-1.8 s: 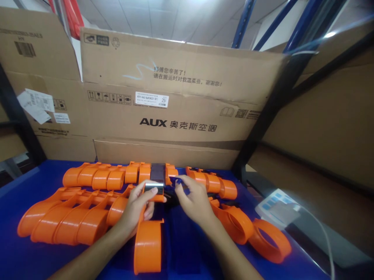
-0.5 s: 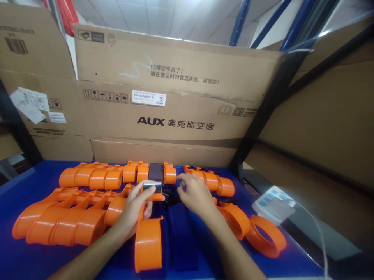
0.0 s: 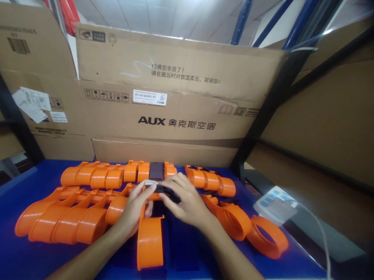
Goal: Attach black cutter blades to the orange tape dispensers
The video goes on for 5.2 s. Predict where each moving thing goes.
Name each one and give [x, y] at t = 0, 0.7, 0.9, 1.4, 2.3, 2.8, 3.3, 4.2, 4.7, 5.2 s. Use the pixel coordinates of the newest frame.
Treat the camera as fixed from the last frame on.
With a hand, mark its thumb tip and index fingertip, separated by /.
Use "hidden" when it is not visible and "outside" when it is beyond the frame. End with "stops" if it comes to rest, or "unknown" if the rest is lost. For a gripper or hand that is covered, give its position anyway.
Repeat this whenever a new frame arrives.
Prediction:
orange tape dispenser: [150, 235] [146, 228] [146, 229] [147, 232] [150, 234] [149, 231] [149, 231] [164, 197] [192, 168] [186, 173]
black cutter cover: [163, 189] [167, 181] [168, 189] hidden hidden hidden hidden hidden hidden hidden
metal cutter blade: [151, 183] [151, 179] [152, 180] [154, 182] [162, 183] [176, 177] hidden hidden hidden hidden
left hand: [156, 184]/[157, 187] [148, 178]/[153, 191] [151, 179]/[154, 188] [154, 181]/[155, 189] [156, 184]/[157, 183] [151, 182]/[152, 180] [153, 182]/[152, 179] [134, 171]/[146, 170] [143, 178]/[155, 180] [148, 179]/[158, 182]
right hand: [163, 194]/[158, 185] [172, 183]/[170, 179] [168, 191]/[168, 189] [168, 189]/[169, 191] [167, 183]/[166, 185] [180, 177]/[180, 181] [181, 185]/[177, 186] [164, 219]/[159, 183] [191, 178]/[188, 160] [185, 183]/[184, 166]

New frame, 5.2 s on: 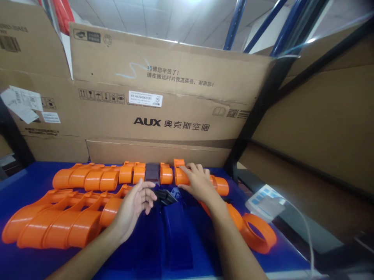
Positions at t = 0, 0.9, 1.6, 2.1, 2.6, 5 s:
orange tape dispenser: hidden [193, 177] [194, 158] [153, 207] hidden [125, 210]
small blue plastic clip: hidden hidden [199, 143] [154, 175] [157, 184] [144, 168]
black cutter cover: hidden hidden [199, 139] [148, 173] hidden [135, 167]
left hand: [144, 179]/[153, 183] [151, 185]/[157, 187] [153, 188]/[158, 185] [143, 179]/[152, 179] unknown
right hand: [181, 183]/[180, 166] [192, 181]/[187, 168] [191, 169]/[199, 149] [153, 231]/[146, 191] [159, 187]/[158, 188] [152, 204]/[147, 203]

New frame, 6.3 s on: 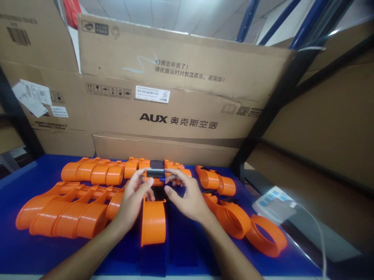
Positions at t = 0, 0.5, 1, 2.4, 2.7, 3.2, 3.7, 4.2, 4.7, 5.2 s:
orange tape dispenser: [153, 217] [156, 225] [152, 223] [155, 231] [153, 232] [144, 232] [145, 233] [148, 232] [146, 224] [147, 225]
small blue plastic clip: [163, 178] [163, 185] [162, 184] [164, 188] [164, 188] [185, 176] hidden hidden hidden hidden
black cutter cover: [155, 173] [154, 180] [152, 178] [155, 183] [155, 184] [154, 182] [155, 184] [164, 187] [170, 176] [171, 187]
metal cutter blade: hidden hidden hidden hidden hidden hidden hidden [152, 180] [146, 174] [148, 175]
left hand: [153, 178]/[150, 170] [159, 183]/[158, 181] [156, 180]/[155, 180] [157, 181]/[158, 185] [157, 183]/[159, 182] [155, 180]/[157, 184] [156, 182]/[157, 184] [157, 182]/[159, 184] [147, 175]/[152, 180] [149, 176]/[152, 184]
right hand: [167, 185]/[165, 171] [163, 188]/[161, 181] [164, 191]/[159, 174] [165, 191]/[161, 182] [165, 192]/[160, 184] [183, 174]/[179, 176] [184, 186]/[184, 184] [165, 193]/[159, 182] [176, 180]/[174, 175] [170, 189]/[169, 188]

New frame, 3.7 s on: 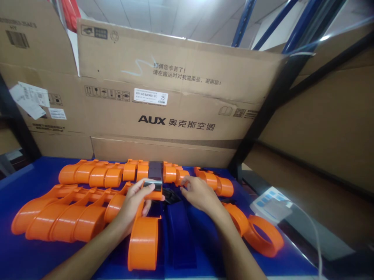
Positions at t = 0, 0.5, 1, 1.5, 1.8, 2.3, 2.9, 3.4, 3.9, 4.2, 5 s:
orange tape dispenser: [144, 236] [147, 234] [145, 226] [146, 228] [147, 228] [149, 232] [151, 235] [150, 229] [143, 224] [143, 225] [149, 206]
black cutter cover: [154, 186] [163, 189] [169, 178] [170, 189] [170, 192] hidden hidden hidden hidden hidden hidden
metal cutter blade: hidden [151, 181] [144, 176] [146, 177] [148, 177] [152, 181] [158, 185] [161, 181] [175, 172] [164, 185] hidden
left hand: [155, 184]/[156, 185] [156, 184]/[157, 186] [146, 177]/[150, 182] [148, 177]/[151, 186] [149, 179]/[152, 186] [154, 182]/[156, 183] [161, 188]/[160, 186] [155, 183]/[155, 183] [147, 177]/[149, 182] [148, 178]/[149, 184] [124, 173]/[128, 166]
right hand: [183, 187]/[182, 185] [163, 194]/[157, 183] [175, 181]/[172, 177] [169, 191]/[167, 189] [168, 192]/[166, 191] [169, 182]/[164, 180] [163, 185]/[161, 185] [167, 180]/[164, 181] [180, 171]/[178, 172] [168, 183]/[167, 187] [151, 239]/[147, 194]

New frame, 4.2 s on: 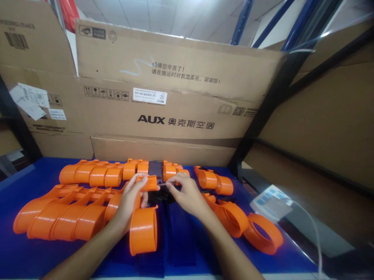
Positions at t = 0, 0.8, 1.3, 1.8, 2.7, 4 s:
orange tape dispenser: [143, 223] [148, 205] [193, 160] [196, 166] [195, 178] [195, 178]
orange tape dispenser: [207, 179] [207, 179] hidden hidden [208, 175] [208, 164]
left hand: [148, 177]/[149, 183] [124, 172]/[127, 165] [134, 172]/[140, 163] [143, 176]/[150, 171] [146, 178]/[153, 175] [150, 181]/[153, 176]
right hand: [168, 182]/[167, 186] [151, 237]/[147, 193] [190, 165]/[197, 152] [195, 166]/[200, 158] [205, 175]/[206, 168] [204, 166]/[207, 164]

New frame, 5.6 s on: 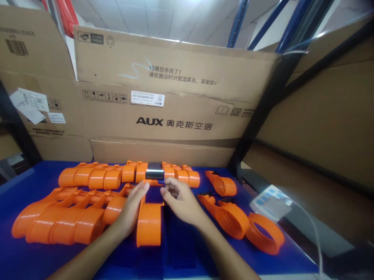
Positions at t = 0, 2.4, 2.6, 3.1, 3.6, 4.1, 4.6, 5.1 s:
orange tape dispenser: [149, 219] [135, 215] [143, 217] [153, 226] [146, 225] [149, 226] [149, 229] [149, 234]
left hand: [146, 184]/[148, 181] [134, 175]/[135, 177] [144, 178]/[145, 175] [155, 185]/[154, 182] [151, 180]/[150, 181] [154, 184]/[151, 183] [155, 184]/[152, 184] [154, 184]/[154, 187]
right hand: [160, 187]/[162, 192] [154, 189]/[153, 185] [159, 186]/[160, 173] [162, 189]/[160, 179] [159, 191]/[157, 175] [163, 194]/[157, 176] [163, 194]/[157, 176] [162, 193]/[159, 180]

